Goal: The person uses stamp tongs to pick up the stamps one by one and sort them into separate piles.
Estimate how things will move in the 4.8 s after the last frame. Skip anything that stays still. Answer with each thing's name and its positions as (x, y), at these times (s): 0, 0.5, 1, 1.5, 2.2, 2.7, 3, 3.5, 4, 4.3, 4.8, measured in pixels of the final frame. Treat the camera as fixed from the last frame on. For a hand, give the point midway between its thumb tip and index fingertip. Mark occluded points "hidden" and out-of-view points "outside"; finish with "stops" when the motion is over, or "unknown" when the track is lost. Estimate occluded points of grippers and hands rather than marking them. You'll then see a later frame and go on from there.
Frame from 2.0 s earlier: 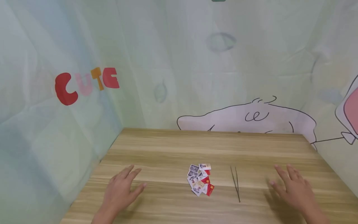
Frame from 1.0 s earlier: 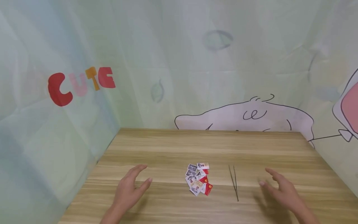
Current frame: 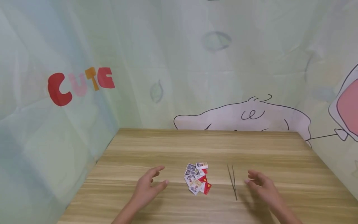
metal stamp tongs: (233, 182) (233, 182) (233, 182) (233, 181) (232, 180) (231, 179) (231, 180) (232, 179) (232, 179) (232, 177) (231, 174)
left hand: (160, 172) (167, 171) (174, 172) (180, 173) (184, 170) (189, 171) (189, 170) (192, 171) stops
right hand: (239, 174) (232, 176) (227, 176) (226, 177) (224, 178) (223, 178) (223, 178) (224, 178) (223, 178) (225, 178) (227, 176)

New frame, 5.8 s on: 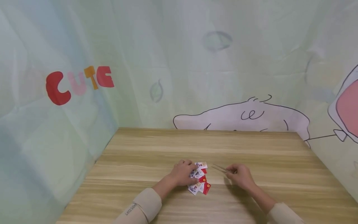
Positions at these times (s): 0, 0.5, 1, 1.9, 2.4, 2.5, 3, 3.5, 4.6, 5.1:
metal stamp tongs: (227, 172) (222, 171) (220, 169) (221, 169) (223, 169) (224, 169) (228, 166) (231, 162) (226, 155) (226, 155)
cream illustrated stamp: (201, 165) (201, 165) (201, 165) (203, 163) (205, 162) (206, 161) (212, 157) (216, 153) (213, 147) (213, 148)
left hand: (192, 172) (191, 172) (191, 172) (191, 172) (190, 172) (190, 172) (188, 176) (186, 179) stops
right hand: (220, 172) (215, 171) (212, 170) (214, 170) (217, 170) (218, 170) (223, 167) (226, 163) (220, 156) (221, 157)

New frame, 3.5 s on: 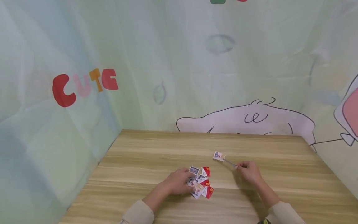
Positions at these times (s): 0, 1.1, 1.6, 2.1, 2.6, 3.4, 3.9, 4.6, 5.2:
metal stamp tongs: (235, 166) (229, 158) (230, 158) (231, 159) (230, 160) (234, 156) (233, 160) (229, 168) (224, 176)
cream illustrated stamp: (219, 156) (216, 150) (216, 151) stops
left hand: (189, 182) (187, 183) (187, 183) (187, 184) (187, 184) (187, 183) (188, 182) (187, 182) (189, 198)
right hand: (229, 167) (224, 159) (224, 160) (225, 161) (225, 162) (229, 159) (228, 162) (223, 170) (219, 177)

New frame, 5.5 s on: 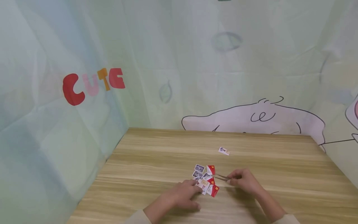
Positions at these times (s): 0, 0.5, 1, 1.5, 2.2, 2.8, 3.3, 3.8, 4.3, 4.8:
metal stamp tongs: (227, 179) (225, 183) (222, 184) (222, 185) (226, 182) (227, 180) (230, 178) (235, 174) (240, 170) (244, 166)
cream illustrated stamp: (204, 184) (204, 184) (204, 184) (204, 183) (207, 180) (207, 178) (211, 177) (217, 171) (223, 165) (226, 159)
left hand: (195, 198) (194, 198) (194, 197) (195, 197) (195, 196) (198, 198) (200, 195) (200, 191) (198, 183) (201, 180)
right hand: (220, 179) (218, 183) (216, 184) (216, 185) (220, 182) (222, 179) (224, 178) (230, 174) (234, 170) (237, 166)

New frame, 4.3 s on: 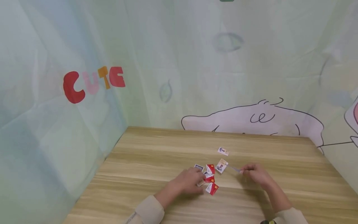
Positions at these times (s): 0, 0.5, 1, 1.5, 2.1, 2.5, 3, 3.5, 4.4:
metal stamp tongs: (239, 170) (243, 166) (244, 161) (243, 158) (241, 158) (242, 157) (243, 159) (243, 164) (231, 171)
cream illustrated stamp: (222, 166) (225, 159) (228, 154) (228, 150) (227, 151) stops
left hand: (197, 183) (200, 180) stops
right hand: (233, 171) (236, 166) (237, 162) (236, 158) (236, 159) (235, 159) (238, 160) (237, 165) (226, 171)

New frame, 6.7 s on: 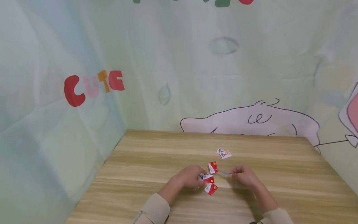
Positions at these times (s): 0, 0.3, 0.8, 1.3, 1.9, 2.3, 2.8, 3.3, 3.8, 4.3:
metal stamp tongs: (229, 174) (228, 173) (224, 169) (218, 165) (213, 162) (210, 160) (207, 160) (205, 160) (208, 163) (214, 165)
red and white flag stamp: (213, 167) (212, 165) (209, 161) (205, 157) (199, 155) (196, 153) (195, 153) stops
left hand: (199, 178) (198, 179) (197, 181) (197, 183) (192, 182) (190, 177) stops
right hand: (224, 175) (223, 173) (219, 169) (213, 165) (207, 162) (204, 160) (201, 160) (200, 159) (204, 163) (208, 166)

